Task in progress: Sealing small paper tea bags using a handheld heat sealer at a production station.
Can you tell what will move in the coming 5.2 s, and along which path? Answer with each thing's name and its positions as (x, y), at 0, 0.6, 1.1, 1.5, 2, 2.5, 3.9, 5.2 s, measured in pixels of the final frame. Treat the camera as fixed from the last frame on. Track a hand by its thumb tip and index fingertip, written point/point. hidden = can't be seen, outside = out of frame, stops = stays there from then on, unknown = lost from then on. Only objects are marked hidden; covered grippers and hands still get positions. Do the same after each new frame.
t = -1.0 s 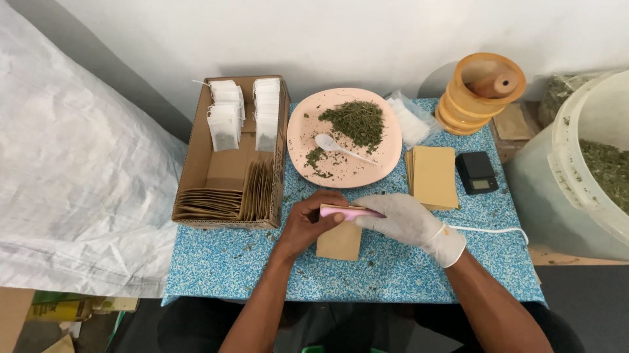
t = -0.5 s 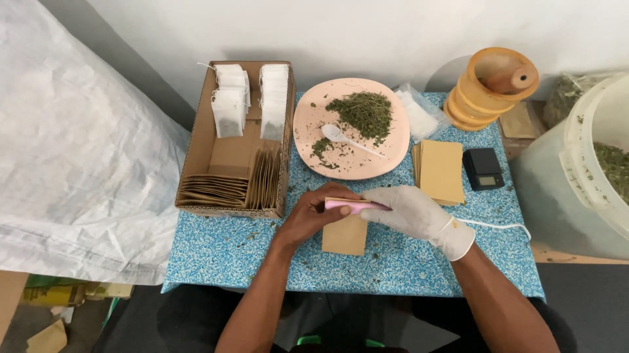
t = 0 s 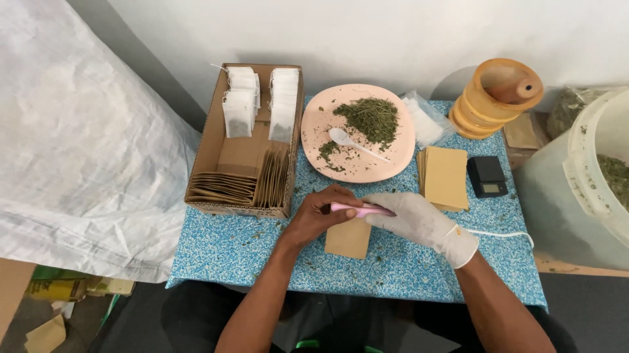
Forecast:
pink handheld heat sealer: (361, 209) (361, 210) (361, 213) (362, 212) (364, 202) (365, 197) stops
brown paper sachet: (349, 232) (348, 233) (349, 236) (350, 235) (348, 221) (349, 213) stops
left hand: (355, 210)/(362, 200) (355, 212)/(361, 201) (355, 214)/(364, 205) (355, 214)/(363, 202) (355, 209)/(358, 189) (356, 202)/(355, 212) (355, 198)/(352, 212) (354, 198)/(354, 206)
right hand: (362, 220)/(359, 202) (364, 220)/(361, 205) (367, 223)/(362, 211) (363, 222)/(360, 209) (366, 214)/(365, 197) (367, 208)/(366, 190) (367, 205)/(368, 183) (367, 204)/(369, 182)

